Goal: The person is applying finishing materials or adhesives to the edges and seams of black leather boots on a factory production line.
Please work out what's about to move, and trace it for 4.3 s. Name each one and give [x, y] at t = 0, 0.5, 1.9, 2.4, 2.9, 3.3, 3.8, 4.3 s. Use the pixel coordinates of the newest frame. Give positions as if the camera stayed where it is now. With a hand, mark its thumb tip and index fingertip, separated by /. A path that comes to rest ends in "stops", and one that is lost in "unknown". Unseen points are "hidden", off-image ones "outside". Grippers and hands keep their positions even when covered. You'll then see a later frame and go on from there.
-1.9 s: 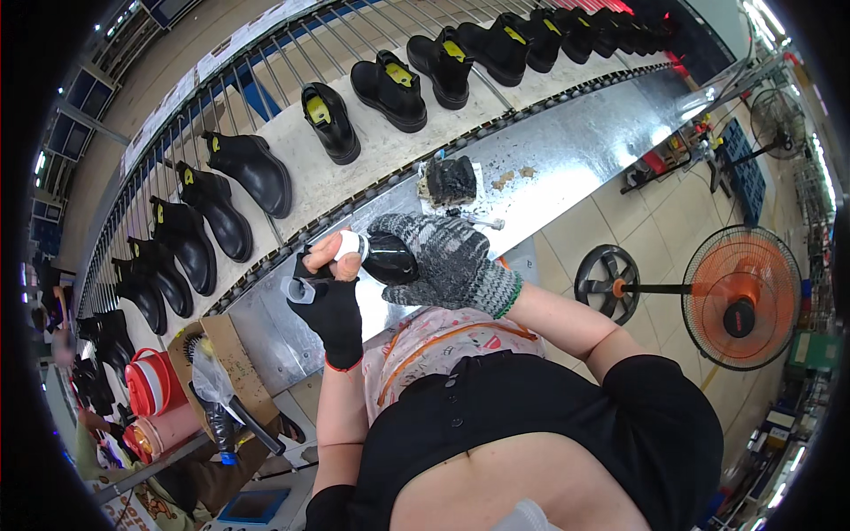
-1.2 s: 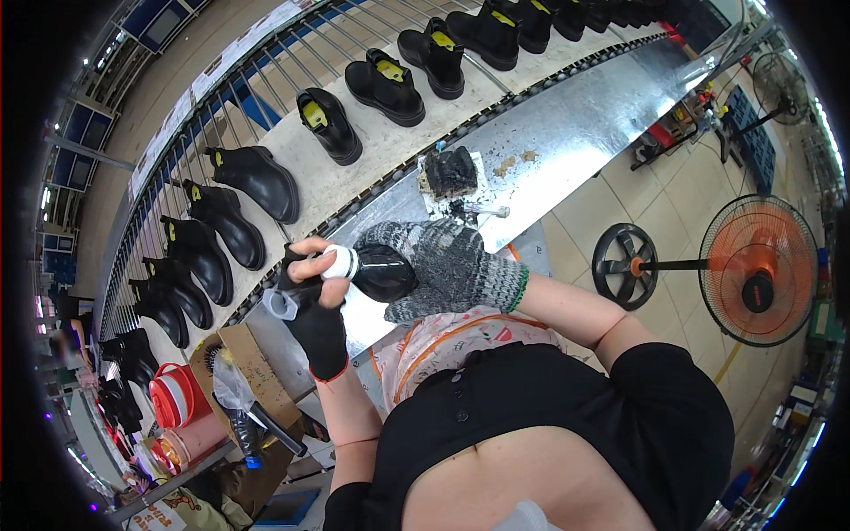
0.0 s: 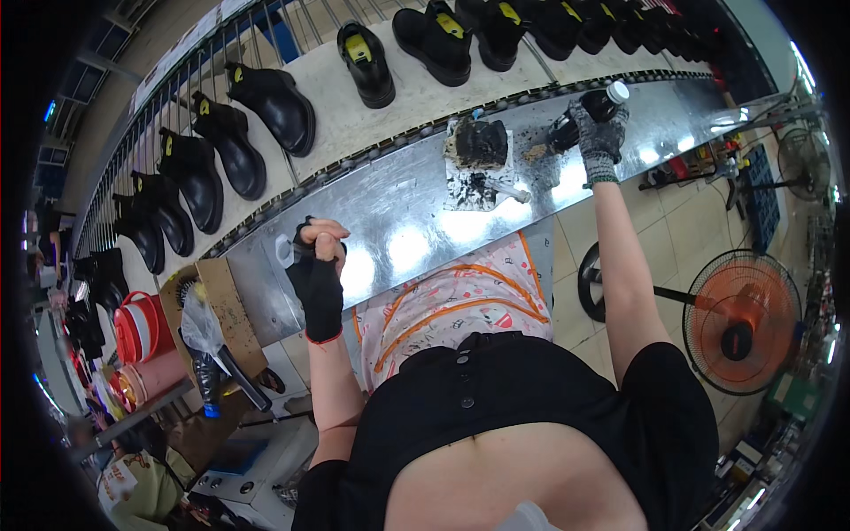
applicator syringe: [291, 248] [312, 233] [507, 195] [525, 178] [527, 194] [512, 207] [510, 211] [511, 199]
syringe plunger: [507, 190] [507, 190] [525, 195] hidden hidden hidden hidden hidden
black leather ankle boot: [275, 105] [275, 105] [275, 105] [275, 105] [275, 105] [280, 105] [299, 112] [331, 206]
left hand: [325, 235]/[337, 236] [341, 221]/[354, 233] [503, 206]/[492, 197] [501, 170]/[515, 146] [279, 149]/[311, 132] [271, 116]/[266, 121] [291, 112]/[275, 114] [328, 219]/[309, 204]
right hand: [571, 107]/[609, 99] [542, 182]/[556, 159] [553, 202]/[552, 188] [521, 200]/[526, 181] [508, 212]/[513, 210] [497, 227]/[504, 222] stops

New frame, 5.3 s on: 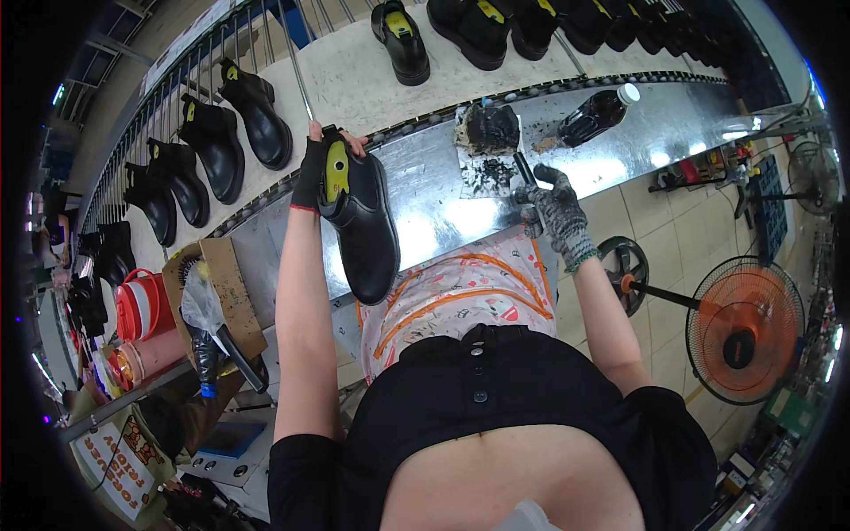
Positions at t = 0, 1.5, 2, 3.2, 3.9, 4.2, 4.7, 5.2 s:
applicator syringe: [527, 175] [425, 182] [419, 177] [391, 217] [414, 224] [424, 223] [434, 224] [369, 149]
black leather ankle boot: [357, 216] [237, 255] [235, 252] [276, 226] [297, 214] [302, 212] [304, 224] [299, 243]
left hand: [311, 119]/[358, 149] [238, 265]/[333, 230] [237, 258]/[332, 225] [203, 233]/[251, 210] [206, 229]/[244, 203] [205, 225]/[248, 193] [209, 241]/[245, 209] [219, 310]/[247, 276]
right hand: [527, 188]/[535, 171] [504, 232]/[447, 198] [488, 236]/[453, 184] [430, 239]/[405, 213] [445, 214]/[424, 217] [468, 188]/[435, 210] [490, 176]/[444, 197] [370, 172]/[360, 168]

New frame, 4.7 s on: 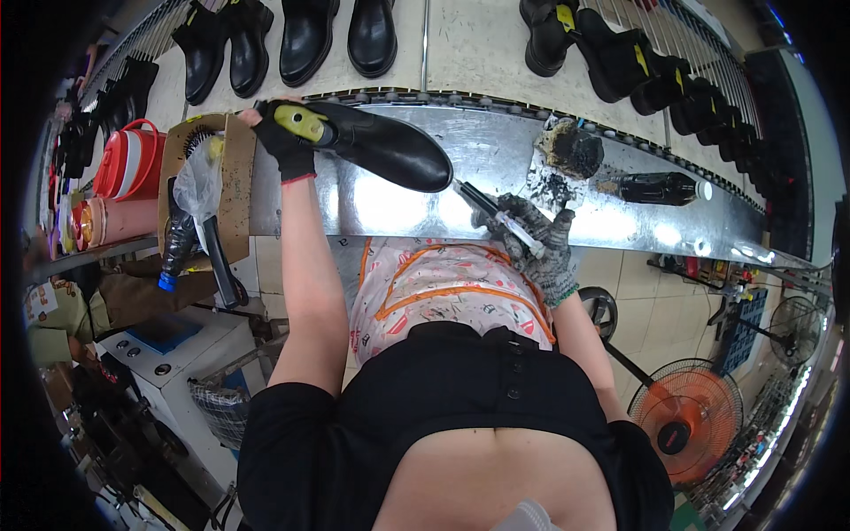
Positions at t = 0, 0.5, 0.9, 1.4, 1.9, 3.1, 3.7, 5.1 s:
applicator syringe: [490, 210] [460, 105] [554, 117] [588, 203] [491, 196] [498, 181] [494, 190] [525, 246]
black leather ankle boot: [368, 143] [353, 164] [354, 155] [361, 139] [367, 138] [394, 151] [429, 179] [445, 168]
left hand: [243, 112]/[297, 97] [217, 192]/[266, 168] [214, 166]/[263, 147] [297, 138]/[283, 105] [300, 138]/[284, 106] [337, 167]/[313, 139] [410, 235]/[385, 220] [421, 212]/[434, 206]
right hand: [566, 196]/[512, 190] [450, 127]/[440, 118] [531, 134]/[552, 106] [578, 219]/[587, 204] [501, 232]/[499, 195] [513, 204]/[503, 174] [507, 209]/[494, 188] [552, 280]/[534, 257]

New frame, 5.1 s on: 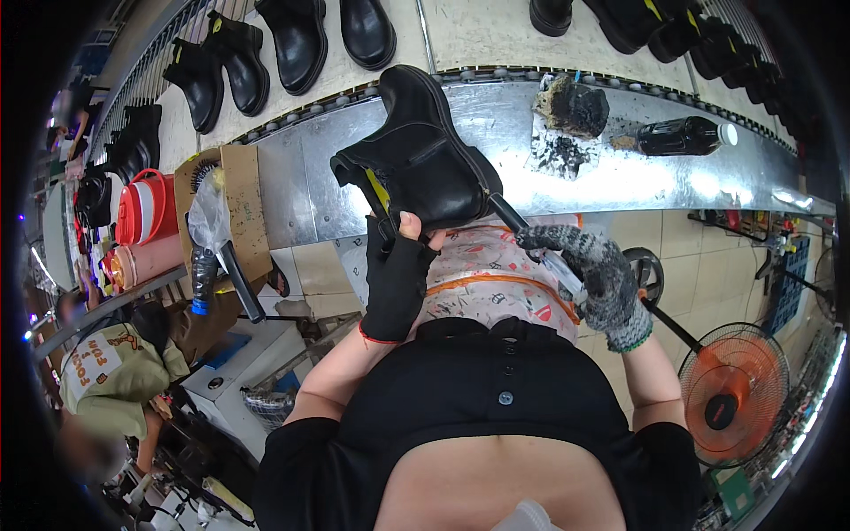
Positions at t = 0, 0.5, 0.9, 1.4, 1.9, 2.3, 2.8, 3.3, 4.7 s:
applicator syringe: [519, 228] [524, 241] [599, 164] [582, 171] [591, 165] [588, 165] [584, 171] [583, 171] [603, 164]
black leather ankle boot: [420, 159] [411, 152] [340, 154] [349, 163] [352, 176] [352, 145] [344, 134] [345, 135] [362, 148]
left hand: [400, 212]/[420, 200] [382, 193]/[406, 182] [256, 172]/[265, 168] [238, 185]/[259, 193] [247, 207]/[267, 223] [251, 135]/[259, 143] [421, 147]/[423, 111] [423, 159]/[428, 121] [308, 192]/[291, 159]
right hand: [553, 263]/[532, 239] [561, 288]/[541, 251] [579, 189]/[601, 155] [567, 190]/[590, 160] [574, 185]/[597, 156] [571, 180]/[588, 153] [560, 186]/[579, 169] [560, 185]/[575, 172] [581, 175]/[589, 166]

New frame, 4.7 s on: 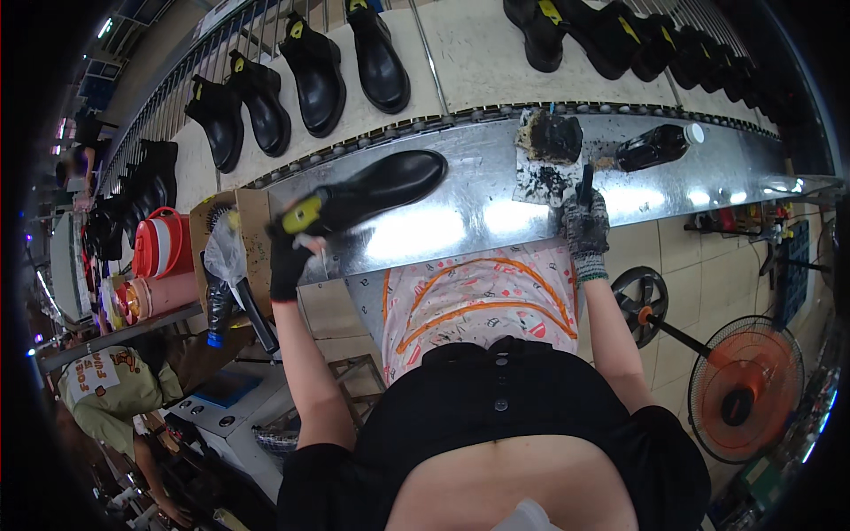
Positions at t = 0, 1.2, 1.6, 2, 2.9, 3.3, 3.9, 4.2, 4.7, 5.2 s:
applicator syringe: [586, 186] [577, 213] [574, 204] [574, 194] [574, 176] [494, 170] [465, 163] [466, 163] [460, 162] [427, 187]
black leather ankle boot: [361, 194] [476, 34] stops
black leather ankle boot: [380, 58] [380, 58] [365, 62] [365, 167] [391, 199] [387, 192] [390, 190] [390, 191] [382, 193] [356, 183]
left hand: [314, 237]/[297, 207] [432, 51]/[369, 43] [391, 87]/[354, 76] [383, 217]/[344, 176] [343, 97]/[379, 137] [294, 141]/[349, 186] [295, 140]/[354, 185] [296, 141]/[357, 186] [285, 136]/[346, 179] [254, 147]/[301, 169]
right hand: [567, 200]/[574, 190] [558, 215]/[564, 211] [557, 211]/[562, 202] [559, 202]/[560, 199] [575, 202]/[583, 186] [523, 240]/[511, 174] [518, 217]/[478, 174] [519, 219]/[483, 173] [513, 198]/[475, 171] [460, 214]/[437, 191]

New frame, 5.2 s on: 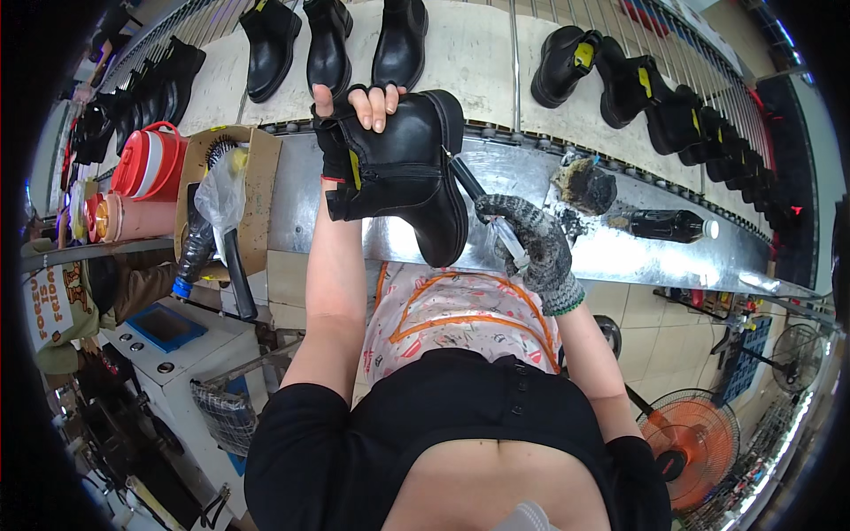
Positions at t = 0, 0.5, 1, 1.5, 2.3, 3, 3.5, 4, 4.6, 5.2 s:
applicator syringe: [479, 198] [479, 215] [502, 240] [517, 239] [536, 227] [529, 253] [547, 285] [565, 296] [569, 241] [567, 235]
black leather ankle boot: [405, 166] [399, 165] [397, 160] [419, 158] [438, 200] [470, 222] [477, 221] [488, 205] [499, 117] [509, 45]
left hand: [313, 86]/[359, 131] [300, 92]/[346, 125] [301, 85]/[348, 107] [353, 80]/[364, 79] [401, 202]/[344, 184] [450, 276]/[442, 241] [463, 270]/[459, 243] [458, 235]/[470, 231] [474, 126]/[480, 124] [494, 24]/[451, 0]
right hand: [504, 235]/[487, 205] [550, 206]/[492, 206] [567, 225]/[510, 233] [596, 231]/[528, 227] [597, 229]/[546, 221] [546, 272]/[539, 249] [564, 317]/[555, 286] [580, 339]/[576, 311] [560, 255]/[561, 243] [552, 245]/[553, 235]

